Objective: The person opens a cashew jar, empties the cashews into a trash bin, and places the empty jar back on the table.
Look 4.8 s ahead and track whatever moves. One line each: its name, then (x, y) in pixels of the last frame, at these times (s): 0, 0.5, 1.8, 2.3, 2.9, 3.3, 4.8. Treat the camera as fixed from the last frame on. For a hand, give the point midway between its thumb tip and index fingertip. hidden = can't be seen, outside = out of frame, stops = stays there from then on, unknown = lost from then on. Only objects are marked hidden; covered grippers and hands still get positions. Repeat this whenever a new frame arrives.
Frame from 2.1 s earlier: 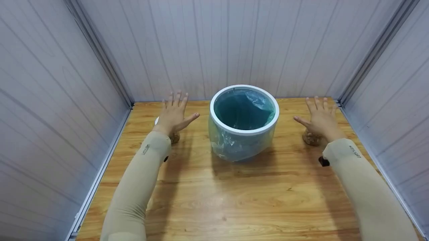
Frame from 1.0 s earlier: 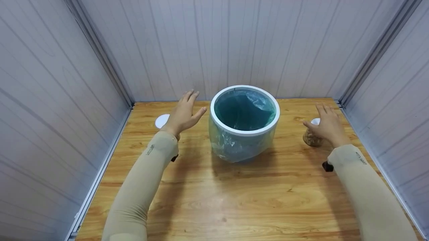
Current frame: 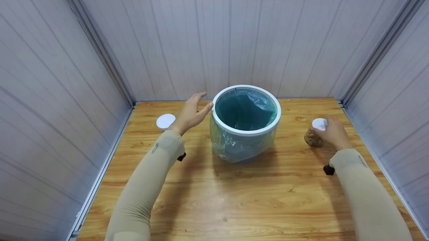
clear plastic cashew jar: (314, 136) (314, 136) (310, 139) (307, 139) (302, 140) (298, 140) (281, 148)
white round jar lid: (320, 124) (320, 125) (316, 129) (314, 128) (309, 128) (305, 129) (287, 139)
left hand: (208, 97) (210, 98) (215, 103) (215, 103) unknown
right hand: (315, 121) (315, 124) (312, 128) (308, 128) (303, 129) (299, 130) (281, 140)

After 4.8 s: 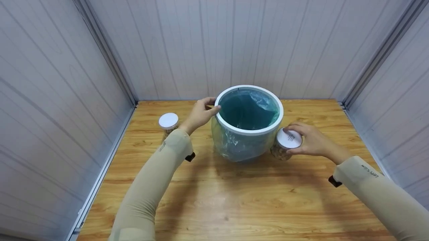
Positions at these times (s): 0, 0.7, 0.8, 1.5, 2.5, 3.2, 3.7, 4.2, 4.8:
clear plastic cashew jar: (283, 148) (277, 152) (277, 153) (273, 158) (267, 162) (263, 163) (260, 164) (258, 164) (255, 164)
white round jar lid: (290, 139) (284, 143) (283, 144) (279, 149) (273, 153) (269, 155) (267, 155) (264, 156) (262, 156)
left hand: (218, 102) (218, 102) (218, 101) (209, 108) (211, 123) (217, 133) (225, 140) (229, 145) (237, 151)
right hand: (283, 140) (278, 145) (277, 146) (273, 151) (268, 156) (263, 157) (261, 158) (259, 159) (257, 159)

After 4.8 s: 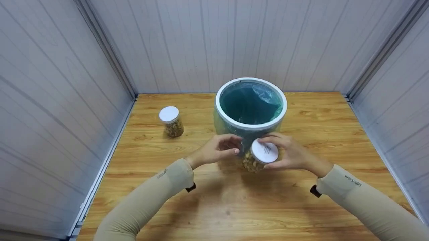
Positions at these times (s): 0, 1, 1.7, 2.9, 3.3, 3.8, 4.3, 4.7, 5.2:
clear plastic cashew jar: (257, 159) (249, 157) stops
left hand: (239, 145) (244, 156) (248, 157) stops
right hand: (259, 154) (254, 154) (252, 153) (249, 149) (247, 149) (248, 150) stops

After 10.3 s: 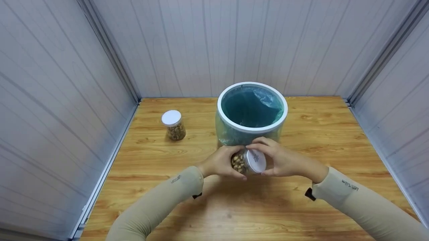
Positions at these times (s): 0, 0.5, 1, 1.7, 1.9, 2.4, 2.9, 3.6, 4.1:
right hand: (252, 161) (250, 158) (252, 153) (251, 158) (252, 159) (250, 159) (250, 153) (251, 159) (252, 160)

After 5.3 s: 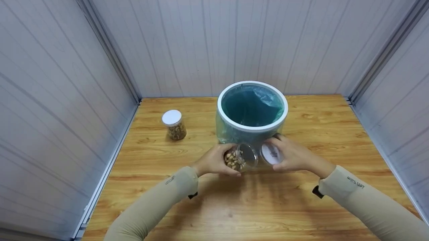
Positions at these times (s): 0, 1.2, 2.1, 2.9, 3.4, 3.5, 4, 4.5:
white round jar lid: (271, 153) (287, 147) (296, 144) (302, 149) stops
right hand: (266, 153) (282, 145) (291, 142) (297, 147) stops

